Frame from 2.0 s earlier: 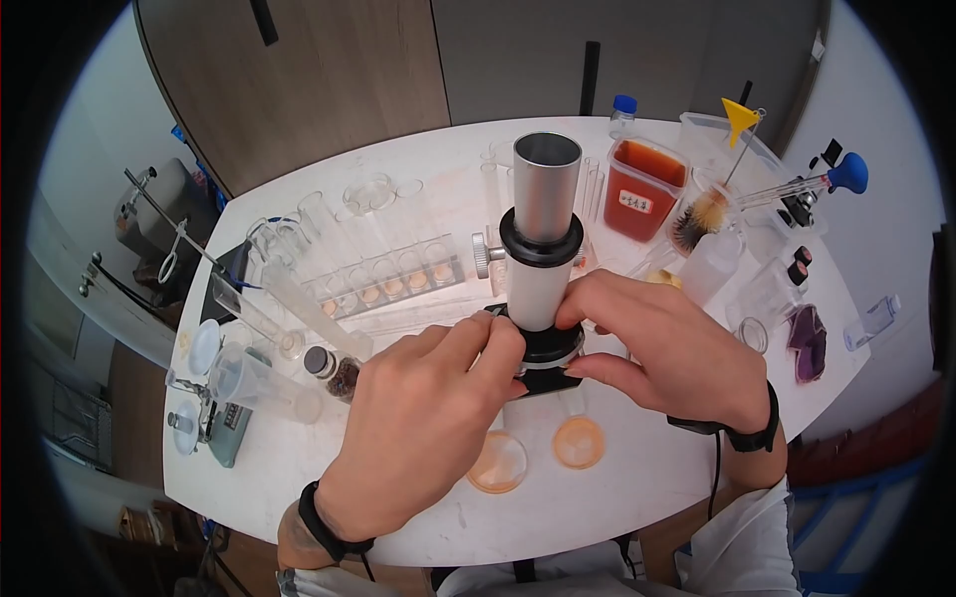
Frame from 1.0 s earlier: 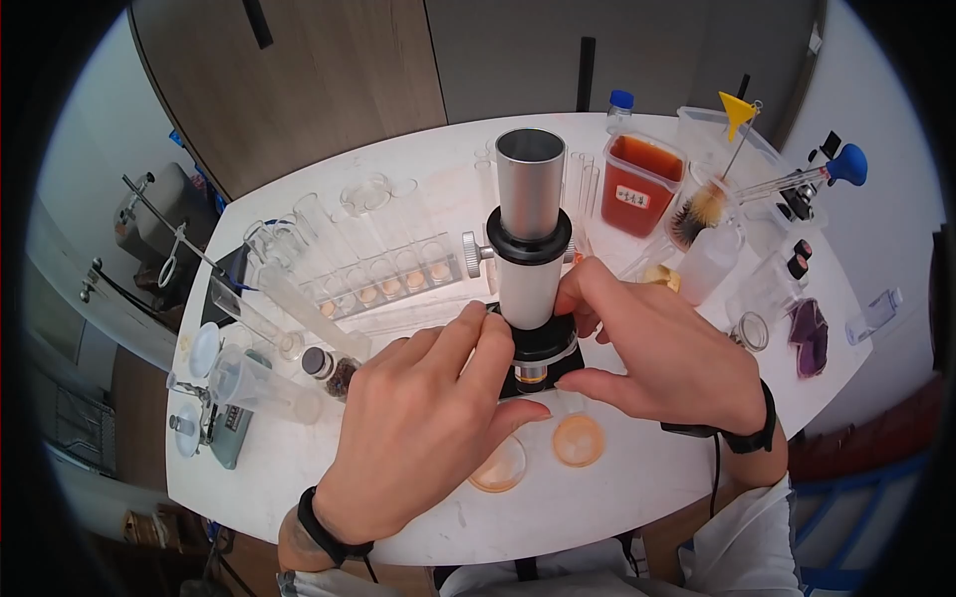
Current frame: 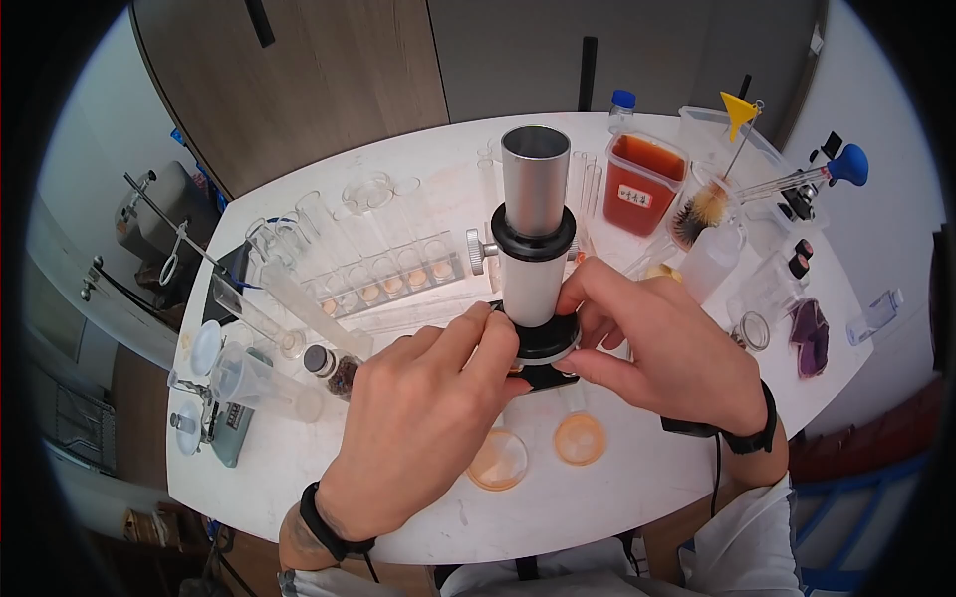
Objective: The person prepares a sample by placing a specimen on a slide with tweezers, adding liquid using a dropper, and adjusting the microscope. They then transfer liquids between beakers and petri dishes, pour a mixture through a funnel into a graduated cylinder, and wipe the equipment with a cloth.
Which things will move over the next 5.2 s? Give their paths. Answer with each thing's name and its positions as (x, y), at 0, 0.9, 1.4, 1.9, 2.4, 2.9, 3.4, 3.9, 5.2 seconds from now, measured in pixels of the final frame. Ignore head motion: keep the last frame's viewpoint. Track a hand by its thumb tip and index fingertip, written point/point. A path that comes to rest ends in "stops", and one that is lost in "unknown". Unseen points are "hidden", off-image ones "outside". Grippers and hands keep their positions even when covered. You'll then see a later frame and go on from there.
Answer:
left hand: (511, 393)/(503, 328) (511, 391)/(504, 324) (512, 392)/(500, 332) (512, 384)/(496, 333) (485, 371)/(494, 332) (511, 410)/(502, 331) (513, 390)/(502, 330) stops

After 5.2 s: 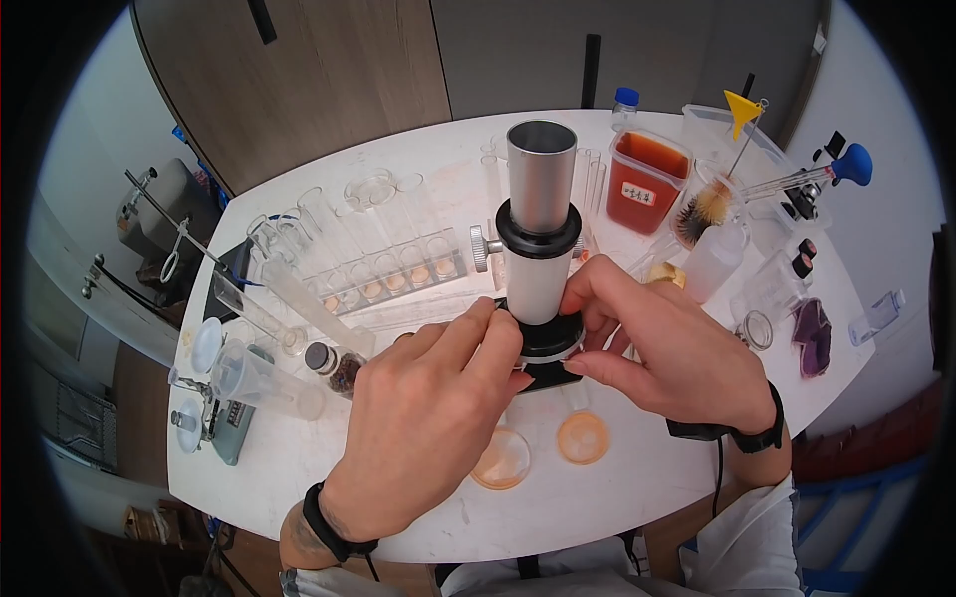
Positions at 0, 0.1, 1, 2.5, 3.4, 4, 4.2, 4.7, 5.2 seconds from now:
left hand: (511, 387)/(499, 339) (510, 387)/(497, 339) (481, 374)/(499, 325) (511, 387)/(505, 322) (463, 390)/(496, 324) (440, 397)/(489, 324) (440, 397)/(491, 325) (456, 396)/(482, 331) (442, 399)/(489, 325)
right hand: (576, 360)/(575, 312) (576, 360)/(575, 312) (566, 380)/(580, 310) (567, 380)/(574, 312) (624, 352)/(616, 311) (607, 403)/(581, 330) (612, 402)/(596, 339) (595, 336)/(605, 369) (597, 339)/(611, 363)

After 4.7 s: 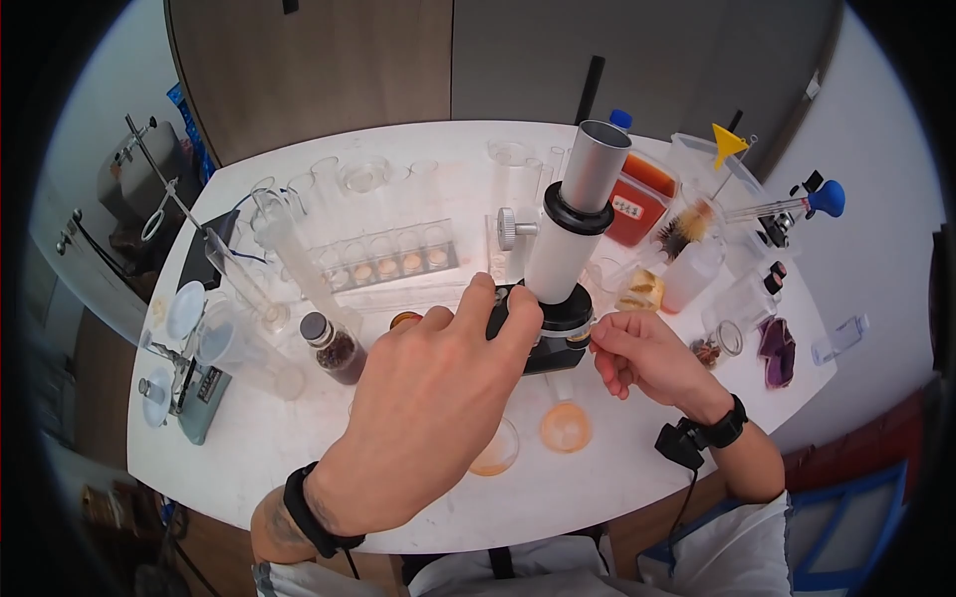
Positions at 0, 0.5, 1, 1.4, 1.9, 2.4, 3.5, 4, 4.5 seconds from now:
glass dropper with red bulb: hidden hidden hidden hidden hidden (417, 328) (391, 335) (403, 326) (399, 334)
left hand: (471, 368)/(505, 303) (455, 371)/(510, 300) (457, 364)/(509, 303) (460, 362)/(510, 301) (459, 369)/(511, 297) (390, 423)/(396, 333) (366, 440)/(353, 411) stops
right hand: (590, 326)/(597, 358) (592, 329)/(603, 352) (615, 399)/(620, 413) (596, 407)/(600, 422) (600, 404)/(607, 416) (561, 445)/(566, 439) (444, 327)/(432, 322) (452, 318)/(443, 314) (469, 333)/(449, 311)

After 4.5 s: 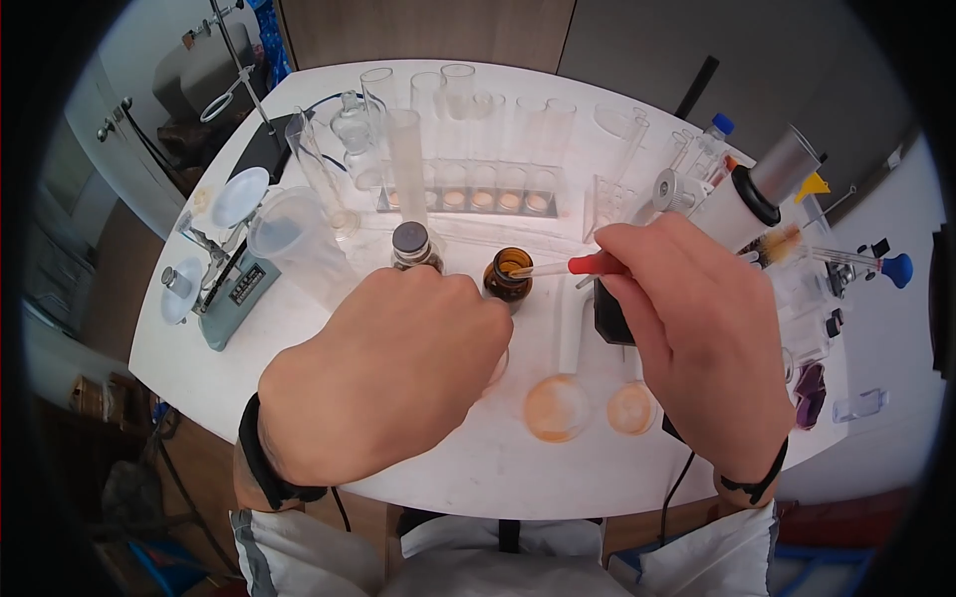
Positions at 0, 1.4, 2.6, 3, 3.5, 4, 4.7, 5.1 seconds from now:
glass dropper with red bulb: (571, 267) (587, 419) (607, 385) (615, 396) (592, 419) (612, 431) (534, 278) (509, 262)
right hand: (627, 286)/(617, 257) (627, 445)/(608, 420) (650, 412)/(638, 378) (657, 419)/(650, 389) (623, 444)/(622, 423) (642, 455)/(641, 426) (573, 306)/(565, 285) (578, 311)/(539, 247)

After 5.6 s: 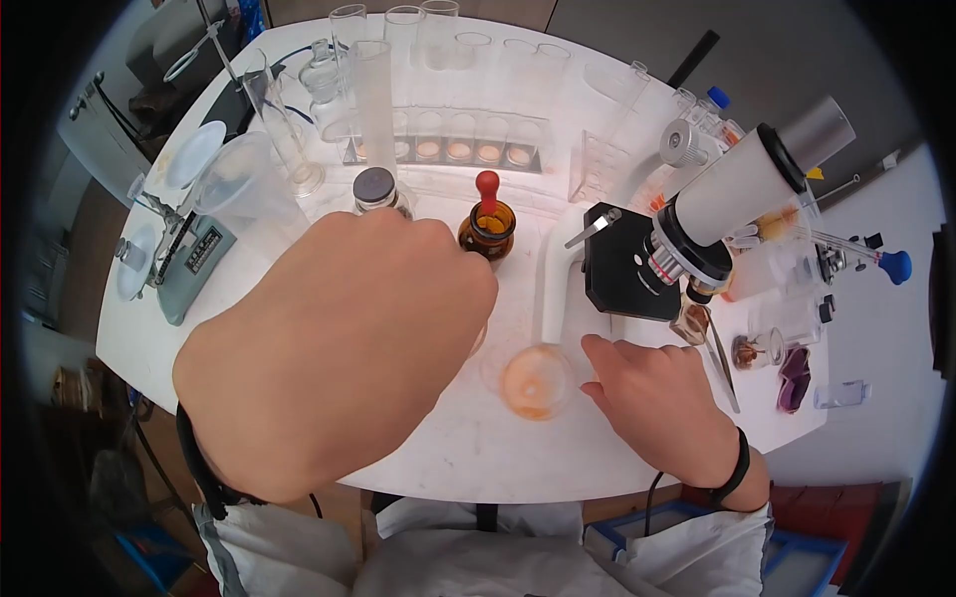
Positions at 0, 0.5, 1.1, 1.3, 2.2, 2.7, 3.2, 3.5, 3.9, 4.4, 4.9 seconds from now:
left hand: (417, 358)/(409, 313) (415, 363)/(412, 315) (427, 384)/(476, 278) (471, 391)/(549, 277) (546, 371)/(612, 271) (542, 353)/(616, 242) (624, 302)/(681, 205) (627, 302)/(673, 211) (634, 296)/(680, 209) (626, 264)/(684, 205) (631, 323)/(685, 213)
right hand: (594, 393)/(600, 363) (591, 384)/(596, 359) (689, 341)/(698, 313) (687, 329)/(695, 298) (667, 366)/(689, 291) (700, 353)/(725, 277) (697, 309)/(720, 221) (696, 307)/(721, 239) (693, 308)/(716, 221) (689, 320)/(709, 213) (704, 307)/(719, 241)

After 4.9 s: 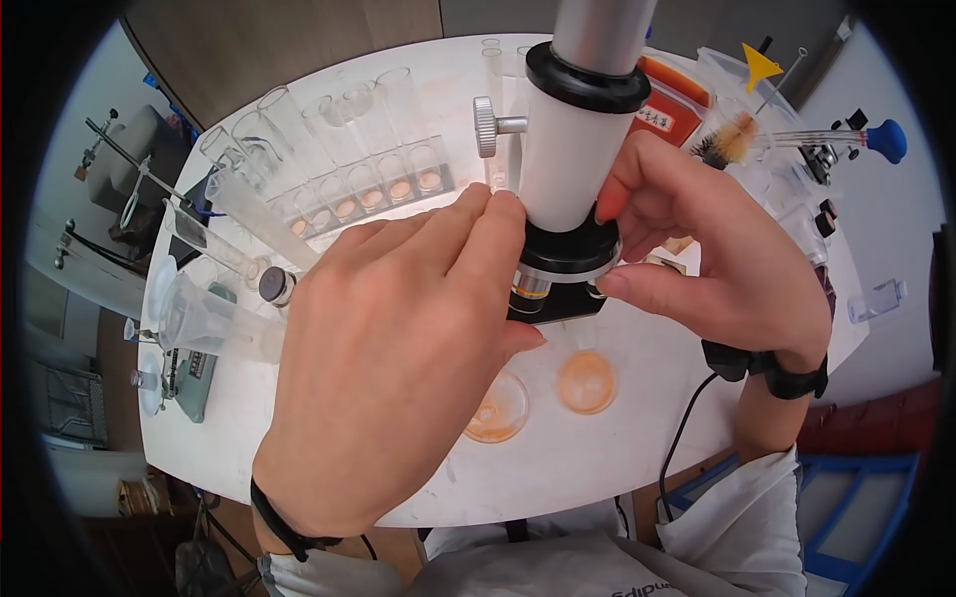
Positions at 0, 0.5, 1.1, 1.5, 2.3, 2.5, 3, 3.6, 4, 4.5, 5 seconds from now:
left hand: (511, 344)/(517, 204) (505, 312)/(515, 202) (496, 315)/(513, 198) (496, 317)/(512, 204) (515, 314)/(512, 208) (515, 310)/(513, 204) (499, 292)/(512, 190) (518, 337)/(518, 203) (515, 315)/(517, 205) (503, 325)/(517, 205) (501, 326)/(515, 204)
right hand: (609, 294)/(600, 208) (614, 284)/(611, 218) (608, 284)/(601, 210) (603, 290)/(603, 210) (601, 295)/(605, 215) (602, 297)/(607, 213) (590, 320)/(603, 212) (607, 332)/(603, 213) (608, 305)/(604, 215) (606, 302)/(605, 211) (603, 296)/(607, 209)

